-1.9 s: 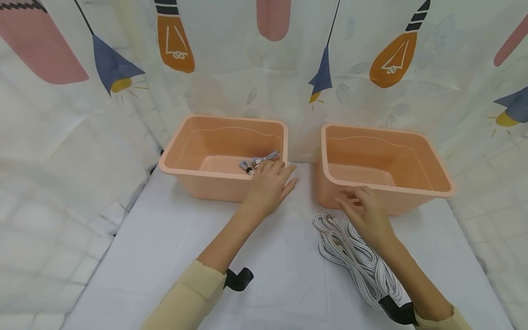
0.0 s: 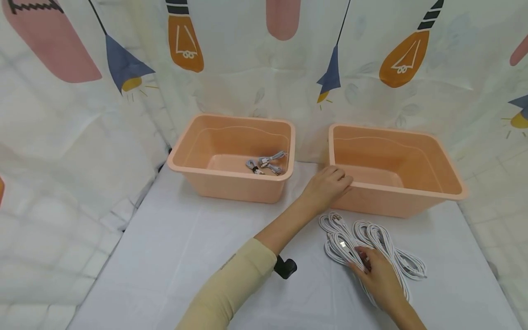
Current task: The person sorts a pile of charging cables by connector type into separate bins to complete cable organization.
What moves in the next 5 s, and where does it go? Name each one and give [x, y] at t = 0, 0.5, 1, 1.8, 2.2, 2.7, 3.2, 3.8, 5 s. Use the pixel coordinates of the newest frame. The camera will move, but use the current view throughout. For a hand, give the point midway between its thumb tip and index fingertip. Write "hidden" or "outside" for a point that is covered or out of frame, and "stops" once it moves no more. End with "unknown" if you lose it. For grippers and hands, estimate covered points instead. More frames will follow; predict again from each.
coiled white charging cable: [359, 267] [359, 267] [361, 269] [375, 266] [387, 263] [400, 256] [415, 240] [427, 209] [427, 158]
right hand: [345, 260] [346, 263] [348, 264] [364, 260] [374, 255] [388, 248] [400, 230] [413, 198] [414, 148]

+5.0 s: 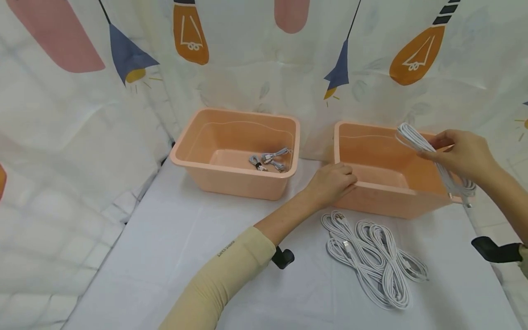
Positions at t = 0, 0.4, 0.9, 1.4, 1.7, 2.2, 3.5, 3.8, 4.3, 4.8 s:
coiled white charging cable: [438, 159] [438, 151] [434, 143] [375, 183] stops
coiled white charging cable: [390, 263] [390, 263] [390, 263] [390, 263] [390, 263] [390, 263] [390, 263] [390, 263] [390, 263] [394, 274]
right hand: [424, 149] [424, 139] [421, 131] [428, 129] [430, 138] [431, 158] [406, 219] [398, 230] [387, 244] [384, 252]

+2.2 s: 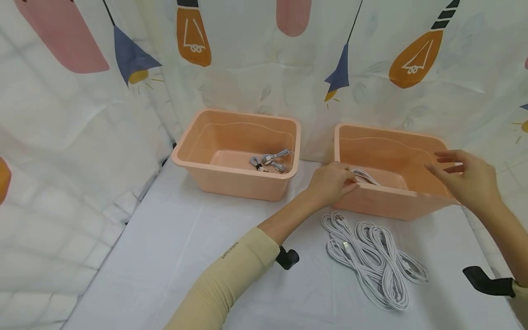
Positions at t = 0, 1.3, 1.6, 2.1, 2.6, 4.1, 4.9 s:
coiled white charging cable: [390, 264] [390, 264] [390, 264] [390, 264] [391, 265] [405, 265] [416, 265]
right hand: [430, 160] [405, 219] [397, 230] [387, 245] [383, 253] [395, 248] [404, 244]

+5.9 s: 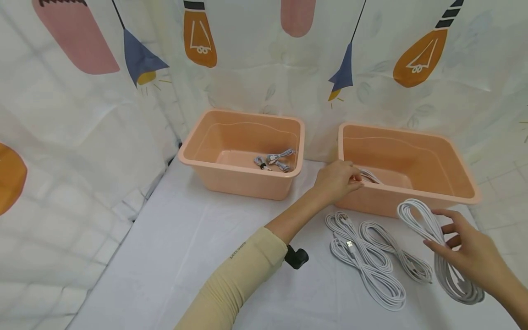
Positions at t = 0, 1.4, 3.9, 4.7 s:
coiled white charging cable: [441, 249] [440, 193] [442, 141] [391, 180]
right hand: [426, 231] [426, 175] [433, 123] [428, 130]

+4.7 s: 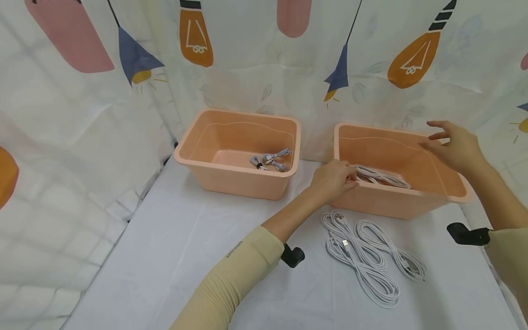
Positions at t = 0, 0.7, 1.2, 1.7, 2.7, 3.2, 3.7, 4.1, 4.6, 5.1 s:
coiled white charging cable: [392, 250] [392, 250] [392, 250] [392, 250] [392, 250] [394, 250] [394, 249] [398, 247] [405, 244] [413, 240]
right hand: [422, 130] [420, 156] [420, 182] [412, 202] [384, 239] [382, 247] [382, 247] [387, 247] [394, 246] [402, 242]

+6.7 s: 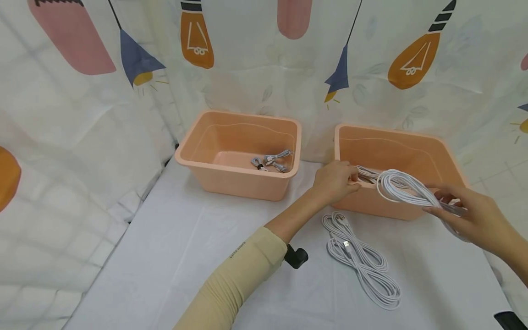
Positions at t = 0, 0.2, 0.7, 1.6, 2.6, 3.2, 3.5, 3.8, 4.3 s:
coiled white charging cable: [431, 202] [429, 193] [427, 173] [429, 150] [414, 164] [394, 181] stops
right hand: [421, 201] [420, 192] [418, 170] [421, 145] [435, 130] [429, 144] [425, 152] [420, 162] [412, 185]

